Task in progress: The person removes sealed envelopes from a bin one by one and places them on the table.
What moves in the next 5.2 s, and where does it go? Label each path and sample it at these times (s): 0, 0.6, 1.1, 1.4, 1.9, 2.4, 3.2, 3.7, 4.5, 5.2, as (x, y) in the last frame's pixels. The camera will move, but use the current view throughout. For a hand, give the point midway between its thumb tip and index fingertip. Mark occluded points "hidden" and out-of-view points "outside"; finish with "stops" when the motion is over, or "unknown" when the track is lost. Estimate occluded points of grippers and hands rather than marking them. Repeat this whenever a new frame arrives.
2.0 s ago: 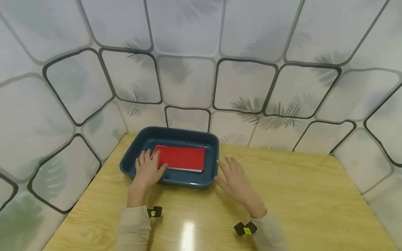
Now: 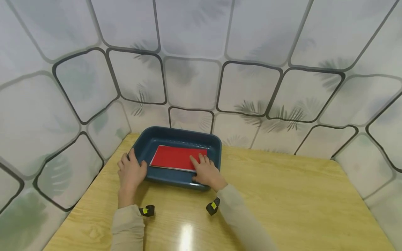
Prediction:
right hand: (191, 167) (192, 170) (193, 170) (193, 171) (193, 171) (193, 172) (191, 169) (193, 162) (202, 155) (202, 155)

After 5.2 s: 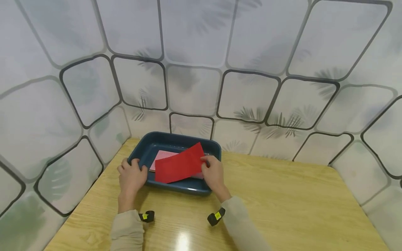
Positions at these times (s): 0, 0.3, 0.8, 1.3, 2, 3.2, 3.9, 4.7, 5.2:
red envelope: (180, 166) (185, 159) (205, 154) (223, 159) (236, 160) (249, 166) stops
right hand: (202, 160) (209, 156) (231, 156) (250, 160) (262, 164) (274, 170) (274, 170) (272, 169) (263, 171)

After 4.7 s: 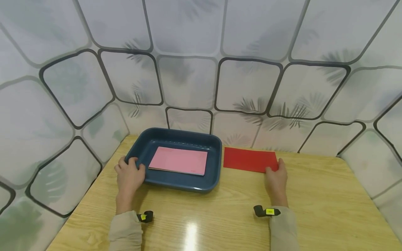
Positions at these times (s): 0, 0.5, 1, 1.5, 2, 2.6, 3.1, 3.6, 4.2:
right hand: (276, 163) (266, 166) (263, 169) (263, 168) (264, 168) (265, 167) (265, 167) (266, 162) (244, 155)

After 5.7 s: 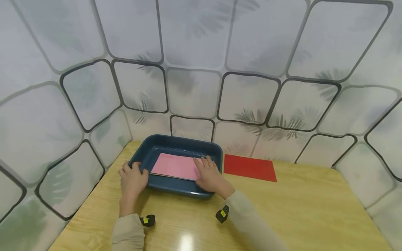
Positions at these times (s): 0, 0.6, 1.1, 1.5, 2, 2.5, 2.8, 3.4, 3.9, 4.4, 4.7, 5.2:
pink envelope: (180, 167) (180, 166) (180, 166) (180, 167) (180, 167) (179, 168) (180, 168) (179, 167) (176, 163) (178, 159) (177, 158) (176, 166)
right hand: (195, 169) (188, 171) (188, 175) (189, 177) (190, 177) (190, 177) (190, 178) (188, 177) (189, 171) stops

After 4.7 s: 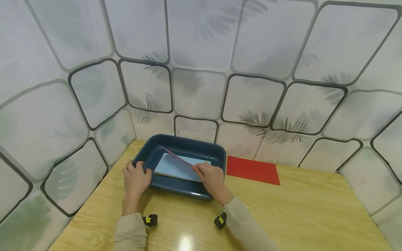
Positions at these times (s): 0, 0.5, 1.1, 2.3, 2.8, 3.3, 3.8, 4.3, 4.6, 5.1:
pink envelope: (180, 158) (179, 166) (181, 166) (214, 158) (234, 159) (255, 165) (256, 170) (255, 171) stops
right hand: (193, 168) (194, 168) (202, 160) (238, 162) (259, 166) (281, 172) (282, 177) (278, 176) stops

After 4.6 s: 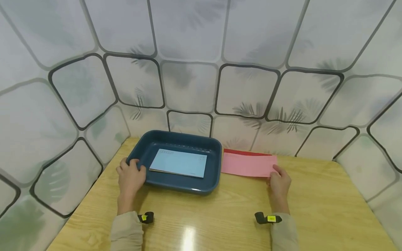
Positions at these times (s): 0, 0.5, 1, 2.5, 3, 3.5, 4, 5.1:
right hand: (273, 168) (274, 168) (275, 168) (279, 169) (279, 165) (272, 159) (262, 158) (226, 161)

